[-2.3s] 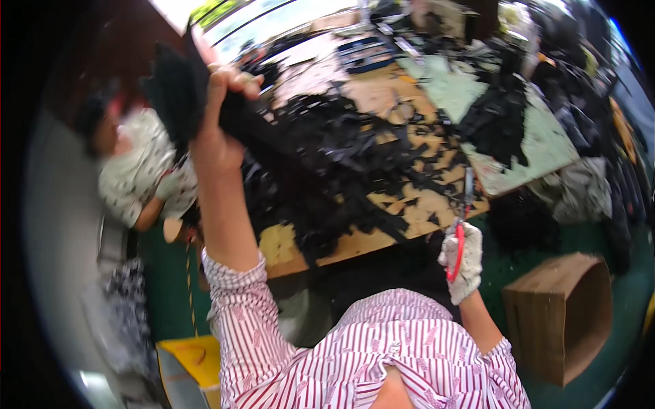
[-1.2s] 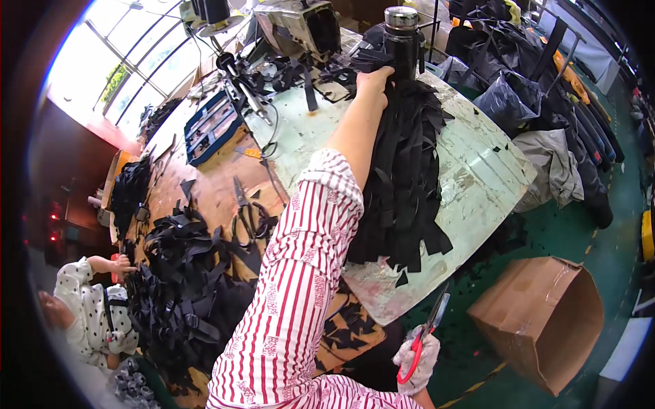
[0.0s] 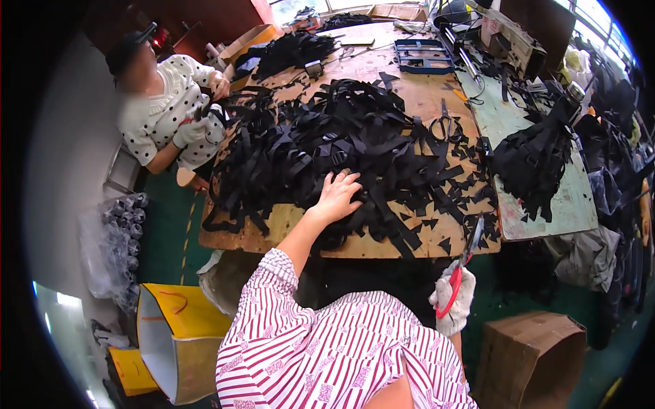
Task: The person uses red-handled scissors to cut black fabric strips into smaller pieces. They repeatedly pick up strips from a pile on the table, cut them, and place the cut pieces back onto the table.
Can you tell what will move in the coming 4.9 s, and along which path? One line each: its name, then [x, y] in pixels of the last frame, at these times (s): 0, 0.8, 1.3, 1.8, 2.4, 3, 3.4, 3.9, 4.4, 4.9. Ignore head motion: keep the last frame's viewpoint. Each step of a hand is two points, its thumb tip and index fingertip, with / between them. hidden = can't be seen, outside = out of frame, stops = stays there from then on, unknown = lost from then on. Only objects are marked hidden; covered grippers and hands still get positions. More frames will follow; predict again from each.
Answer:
red-handled scissors: [462, 264] [458, 269] [442, 265] [427, 247] [417, 243] [416, 251] [417, 254] [443, 246] [440, 247] [422, 251]
left hand: [358, 205]/[360, 187] [363, 144]/[347, 138] [355, 136]/[350, 132] [368, 169]/[371, 167] [402, 210]/[402, 214] [403, 225]/[402, 230] [405, 236]/[402, 240] [412, 182]/[409, 181] [414, 193]/[413, 183] [399, 201]/[398, 204]
right hand: [438, 284]/[457, 269] [437, 287]/[455, 275] [422, 286]/[439, 272] [407, 275]/[429, 255] [401, 269]/[429, 240] [400, 272]/[422, 250] [405, 271]/[419, 258] [426, 264]/[438, 256] [424, 265]/[439, 255] [409, 272]/[427, 252]

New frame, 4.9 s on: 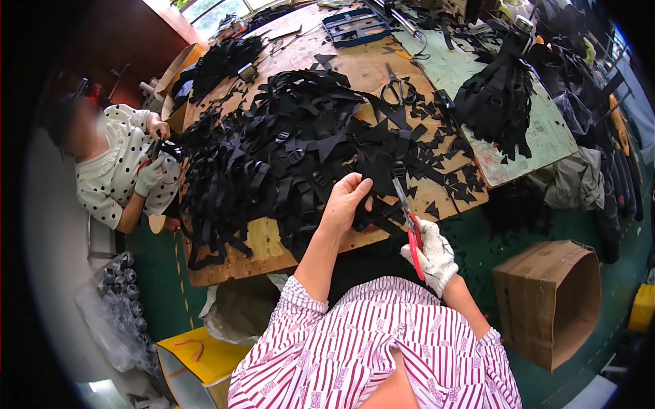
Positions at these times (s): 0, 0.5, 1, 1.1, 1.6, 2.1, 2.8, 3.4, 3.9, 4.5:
red-handled scissors: [410, 224] [413, 221] [410, 222] [411, 224] [437, 214] [448, 214] [441, 217] [429, 223] [413, 226] [419, 225]
bunch of black straps with triangular ends: hidden hidden hidden hidden hidden [362, 145] [365, 131] [351, 162] [375, 179] [375, 185]
left hand: [371, 181]/[371, 184] [388, 195]/[386, 200] [388, 203]/[383, 207] [387, 202]/[382, 206] [378, 201]/[373, 192] [370, 149]/[360, 150] [373, 128]/[370, 134] [364, 151]/[365, 154] [388, 178]/[384, 175] [388, 186]/[386, 183]
right hand: [404, 249]/[416, 224] [405, 246]/[420, 217] [404, 247]/[416, 226] [404, 248]/[414, 231] [426, 232]/[435, 221] [437, 230]/[444, 224] [431, 237]/[438, 228] [420, 246]/[431, 230] [408, 252]/[422, 227] [410, 251]/[424, 225]

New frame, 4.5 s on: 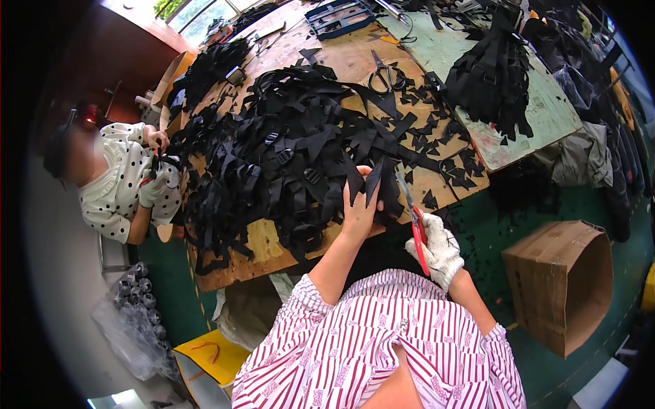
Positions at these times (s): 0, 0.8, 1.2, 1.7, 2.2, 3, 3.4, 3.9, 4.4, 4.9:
red-handled scissors: [414, 217] [413, 217] [415, 215] [412, 217] [415, 214] [411, 214] [441, 199] [432, 205] [426, 207] [419, 209]
bunch of black straps with triangular ends: [365, 179] [367, 182] [370, 185] [368, 185] [377, 189] [372, 187] [348, 179] [142, 136] [316, 147] [170, 133]
left hand: [378, 178]/[377, 176] [384, 181]/[385, 179] [390, 185]/[390, 186] [387, 185]/[386, 186] [393, 194]/[392, 193] [387, 193]/[388, 193] [362, 183]/[358, 173] [123, 108]/[132, 91] [305, 148]/[313, 137] [168, 111]/[182, 107]
right hand: [407, 244]/[421, 216] [410, 237]/[411, 224] [411, 236]/[413, 222] [405, 241]/[412, 228] [408, 236]/[415, 222] [407, 235]/[410, 224] [433, 212]/[430, 208] [426, 220]/[427, 216] [417, 224]/[422, 216] [411, 227]/[416, 219]

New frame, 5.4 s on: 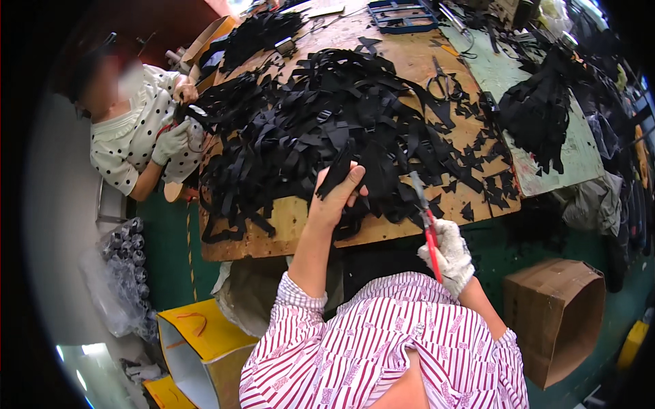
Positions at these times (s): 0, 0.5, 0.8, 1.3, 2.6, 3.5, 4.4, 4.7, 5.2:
red-handled scissors: [428, 220] [419, 218] [421, 218] [425, 217] [453, 212] [455, 213] [471, 219] stops
bunch of black straps with triangular ends: [343, 174] [371, 184] [379, 187] [390, 192] [154, 176] [330, 123] [400, 146] [389, 119] [307, 83]
left hand: [359, 164]/[361, 169] [392, 181]/[393, 190] [399, 185]/[399, 195] [405, 190]/[401, 199] [137, 154]/[145, 146] [324, 124]/[321, 119] [388, 143]/[399, 131] [384, 145]/[400, 137] [318, 85]/[310, 71]
right hand: [422, 249]/[433, 226] [413, 247]/[428, 215] [415, 245]/[432, 213] [416, 247]/[430, 219] [444, 221]/[446, 218] [446, 228]/[449, 221] [464, 229]/[466, 225] [466, 230]/[465, 226] [459, 233]/[465, 226]

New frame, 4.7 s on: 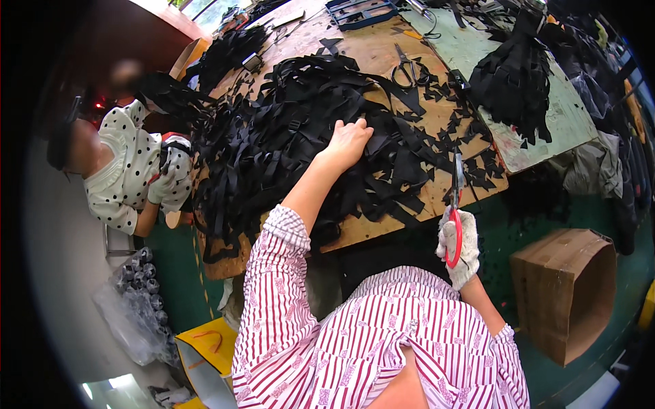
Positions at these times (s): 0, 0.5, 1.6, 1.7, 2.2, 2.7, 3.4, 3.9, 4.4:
red-handled scissors: [454, 208] [452, 206] [411, 218] [412, 217] [418, 217] [418, 218] [451, 207] [460, 211] [437, 214]
bunch of black straps with triangular ends: [356, 118] [256, 105] [345, 174] [353, 178] [375, 188] [377, 193] [383, 172] [380, 170] [318, 180]
left hand: [355, 144]/[371, 133] [266, 105]/[256, 94] [368, 176]/[367, 174] [375, 179]/[374, 177] [391, 187]/[388, 184] [391, 194]/[389, 192] [387, 190]/[384, 168] [380, 176]/[378, 166] [338, 168]/[345, 178]
right hand: [448, 219]/[449, 214] [442, 222]/[449, 213] [407, 248]/[418, 217] [407, 246]/[420, 216] [411, 244]/[425, 222] [413, 244]/[420, 229] [443, 220]/[446, 213] [452, 223]/[454, 217] [428, 236]/[438, 218]

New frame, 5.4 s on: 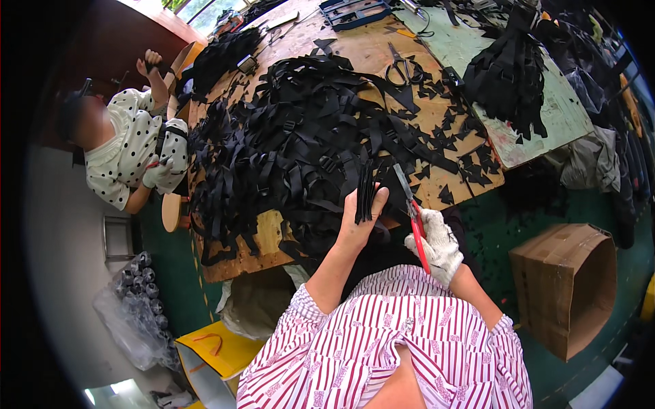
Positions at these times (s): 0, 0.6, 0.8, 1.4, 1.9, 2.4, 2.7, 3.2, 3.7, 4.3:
red-handled scissors: [413, 213] [416, 214] [434, 202] [431, 201] [440, 204] [443, 201] [451, 202] [446, 203] stops
bunch of black straps with triangular ends: [365, 190] [374, 196] [384, 212] [325, 122] [359, 126] [316, 135] [319, 173] [303, 130] [318, 123] [313, 112]
left hand: [386, 190]/[383, 192] [390, 195]/[383, 205] [395, 212]/[389, 212] [321, 141]/[318, 127] [353, 141]/[346, 124] [343, 129]/[347, 131] [322, 167]/[324, 159] [317, 131]/[322, 136] [338, 129]/[334, 132] [330, 120]/[331, 117]
right hand: [406, 240]/[418, 214] [411, 238]/[418, 225] [426, 222]/[429, 213] [423, 220]/[427, 210] [432, 219]/[436, 211] [436, 215]/[438, 210] [444, 214]/[444, 209] [439, 216]/[441, 210] [441, 219]/[446, 212] [434, 224]/[442, 214]

